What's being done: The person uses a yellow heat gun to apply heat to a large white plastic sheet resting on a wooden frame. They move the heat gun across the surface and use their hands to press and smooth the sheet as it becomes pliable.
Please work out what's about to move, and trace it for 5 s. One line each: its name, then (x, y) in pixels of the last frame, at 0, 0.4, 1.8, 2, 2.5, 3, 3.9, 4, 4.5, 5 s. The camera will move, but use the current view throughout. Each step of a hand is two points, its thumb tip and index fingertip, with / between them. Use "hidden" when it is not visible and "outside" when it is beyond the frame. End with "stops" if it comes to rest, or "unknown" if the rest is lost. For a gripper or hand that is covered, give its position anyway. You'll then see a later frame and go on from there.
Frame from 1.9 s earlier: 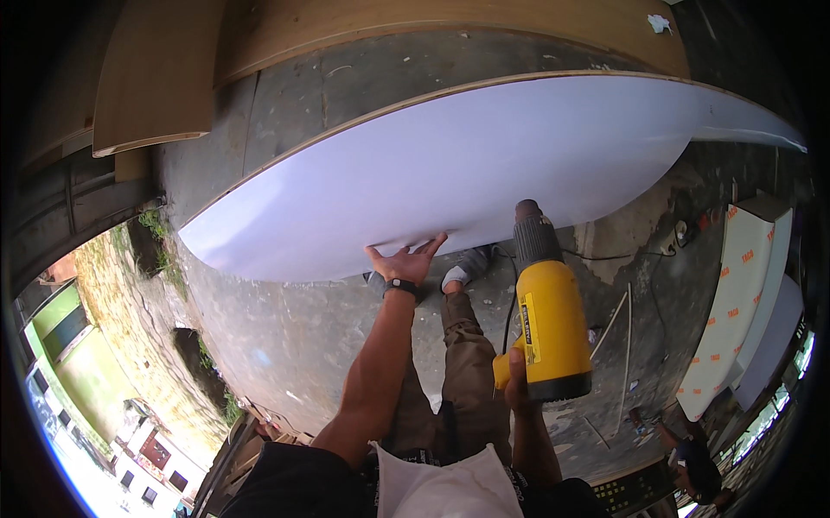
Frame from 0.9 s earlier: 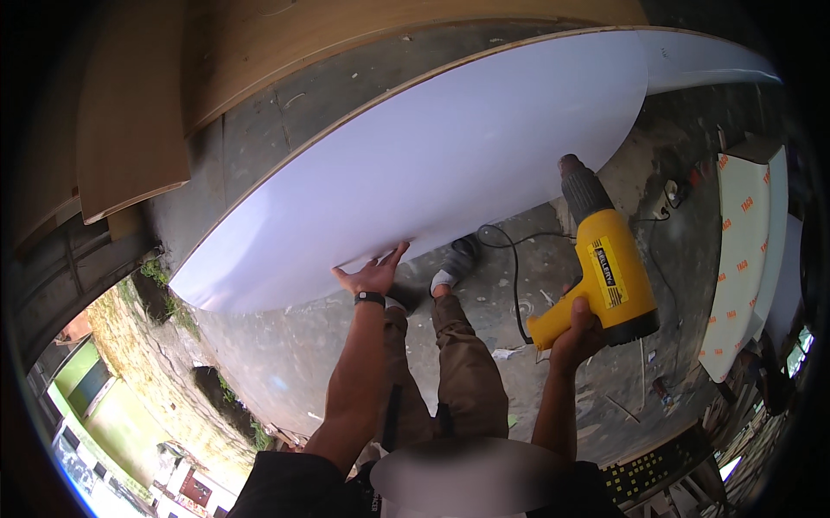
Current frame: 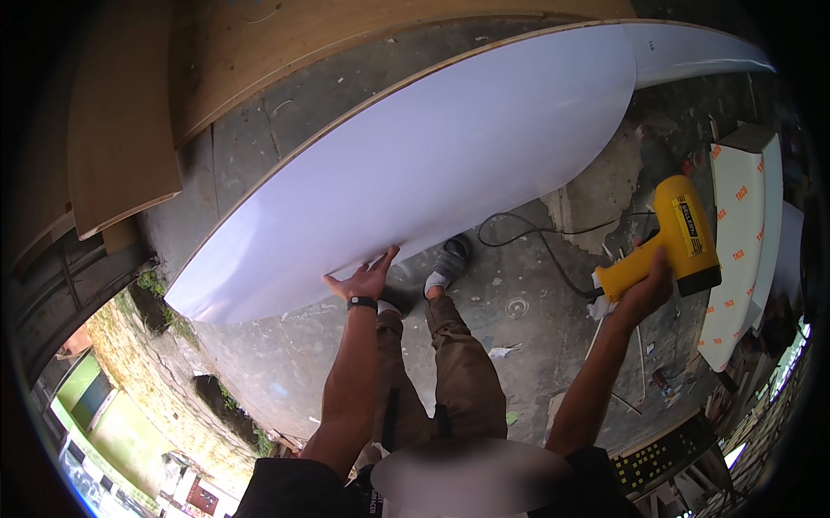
yellow heat gun: (682, 228) (686, 222) (703, 215) (696, 217) (602, 259) (682, 232) (526, 277) (517, 280) (524, 287) (423, 321)
right hand: (661, 247)/(655, 242) (666, 243)/(658, 237) (685, 238)/(678, 227) (680, 242)/(670, 232) (588, 301)/(594, 276) (663, 264)/(659, 246) (499, 342)/(521, 302) (488, 347)/(507, 307) (485, 354)/(504, 318) (412, 384)/(421, 353)

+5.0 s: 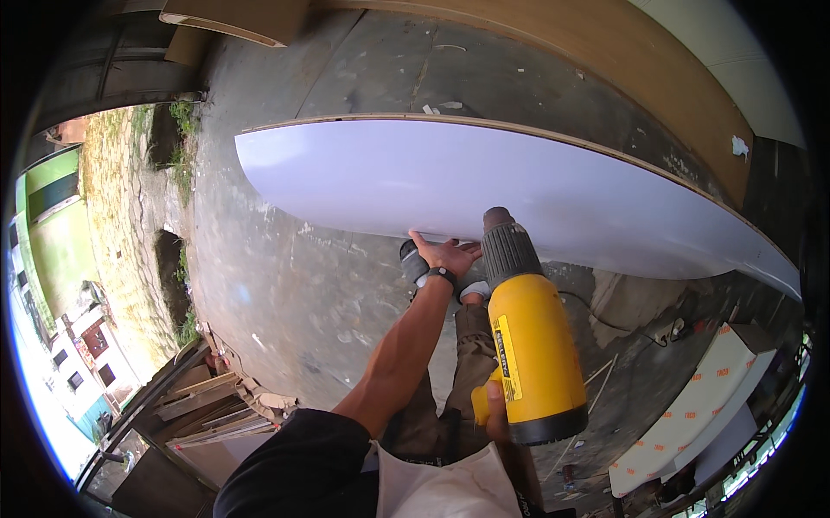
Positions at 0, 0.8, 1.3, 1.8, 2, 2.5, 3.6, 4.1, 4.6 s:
yellow heat gun: (532, 337) (436, 313) (347, 328) (352, 339) (358, 341) (400, 341) (267, 251) (225, 246) (273, 252)
left hand: (410, 230)/(462, 230) (365, 224)/(415, 221) (365, 228)/(402, 236) (363, 223)/(399, 231) (367, 220)/(402, 228) (358, 226)/(384, 233) (310, 378)/(323, 375) (297, 376)/(310, 372) (289, 359)/(302, 352)
right hand: (489, 386)/(509, 361) (396, 380)/(415, 345) (344, 382)/(357, 352) (337, 382)/(348, 362) (341, 381)/(353, 362) (371, 386)/(387, 371) (278, 308)/(290, 293) (240, 290)/(251, 277) (287, 302)/(303, 291)

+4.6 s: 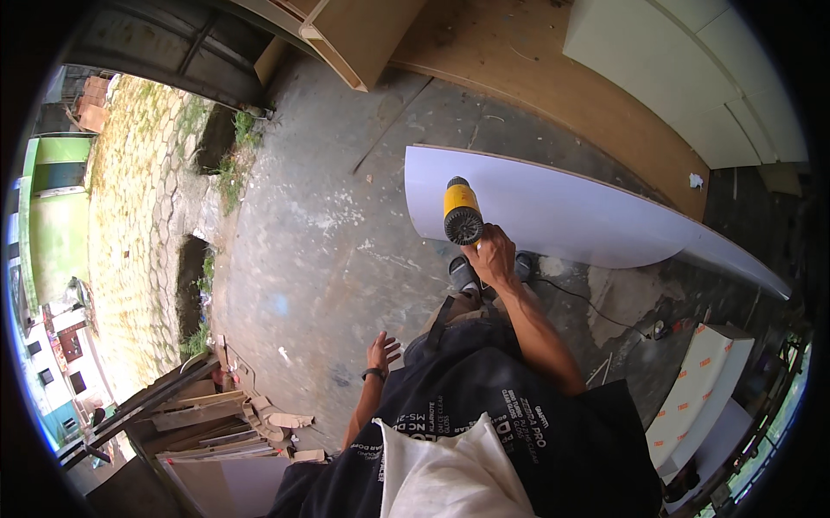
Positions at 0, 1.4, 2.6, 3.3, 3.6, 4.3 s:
yellow heat gun: (462, 211) (470, 208) (427, 206) (488, 217) (425, 218) (531, 234)
left hand: (383, 331)/(385, 333) (382, 323)/(384, 324) (377, 323)/(378, 325) (382, 316)/(383, 317) (378, 324)/(379, 325) (387, 309)/(386, 310)
right hand: (464, 241)/(476, 235) (471, 238)/(483, 232) (434, 233)/(444, 226) (485, 248)/(497, 243) (435, 247)/(445, 237) (524, 261)/(536, 259)

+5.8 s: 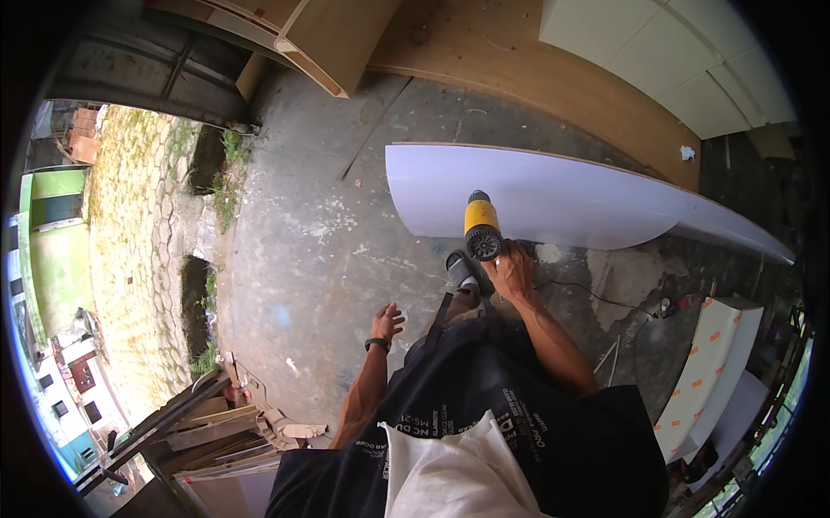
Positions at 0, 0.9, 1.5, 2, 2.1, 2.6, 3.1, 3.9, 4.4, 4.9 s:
yellow heat gun: (481, 225) (502, 243) (499, 245) (471, 244) (479, 247) (508, 252) (506, 251) (494, 249) (557, 259) (590, 266)
left hand: (394, 302)/(393, 304) (407, 211)/(413, 226) (413, 192)/(421, 207) (432, 195)/(455, 206) (437, 194)/(460, 202) (430, 184)/(403, 197) (427, 195)/(396, 163) (406, 197)/(396, 148) (500, 207)/(509, 158) (540, 211)/(550, 162)
right hand: (485, 258)/(496, 247) (497, 280)/(508, 263) (486, 272)/(492, 262) (472, 266)/(476, 255) (475, 266)/(479, 255) (493, 284)/(499, 272) (493, 283)/(498, 271) (484, 276)/(492, 261) (535, 282)/(543, 271) (570, 281)/(579, 272)

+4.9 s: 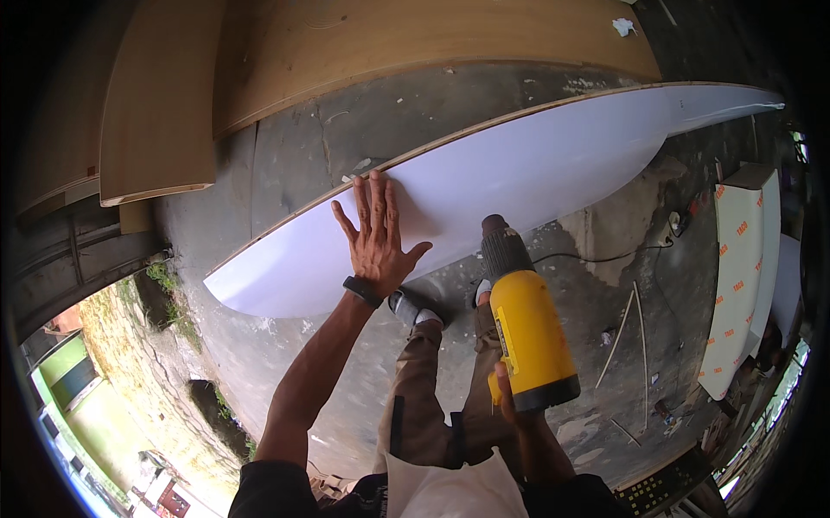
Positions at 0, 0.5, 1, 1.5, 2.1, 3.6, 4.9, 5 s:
yellow heat gun: (529, 326) (576, 300) (576, 298) (630, 275) (703, 240) (682, 272) (566, 312) (566, 315)
wooden panel with white plastic sheet: (473, 192) (475, 193) (492, 199) (500, 203) (498, 195) (499, 190) (425, 171) (420, 170)
left hand: (427, 248)/(387, 180) (443, 99)/(428, 124) (468, 87)/(442, 138) (449, 90)/(432, 141) (447, 91)/(419, 136) (459, 81)/(434, 130) (369, 54)/(334, 31) (373, 60)/(346, 33)
right hand: (495, 368)/(507, 350) (546, 348)/(576, 320) (560, 356)/(596, 319) (616, 315)/(648, 289) (692, 257)/(686, 261) (665, 298)/(665, 280) (565, 322)/(576, 319) (564, 323)/(576, 321)

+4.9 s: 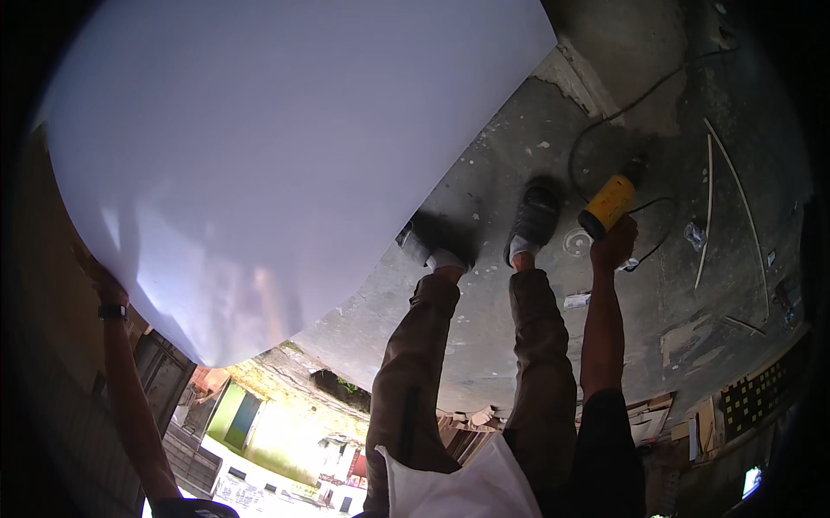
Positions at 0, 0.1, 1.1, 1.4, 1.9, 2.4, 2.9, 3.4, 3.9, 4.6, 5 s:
yellow heat gun: (610, 203) (614, 205) (555, 226) (471, 254) stops
wooden panel with white plastic sheet: (292, 142) (288, 146) (254, 121) (177, 177) (146, 227) (143, 237) (115, 241) (140, 199) (140, 234) (200, 292) (199, 314)
white wiping cloth: (629, 264) (629, 264) (208, 29) hidden hidden (63, 159) (105, 208) (62, 151) (78, 208) (114, 290) (135, 319)
left hand: (89, 246)/(85, 233) (94, 239)/(87, 226) (125, 207)/(130, 204) (103, 201)/(149, 215) (101, 200)/(148, 215) (107, 199)/(146, 213) (97, 217)/(136, 219) (130, 217)/(148, 219) (118, 212)/(141, 220) (164, 322)/(184, 317) (168, 325)/(184, 313)
right hand: (607, 225)/(623, 215) (610, 224)/(626, 216) outside unknown

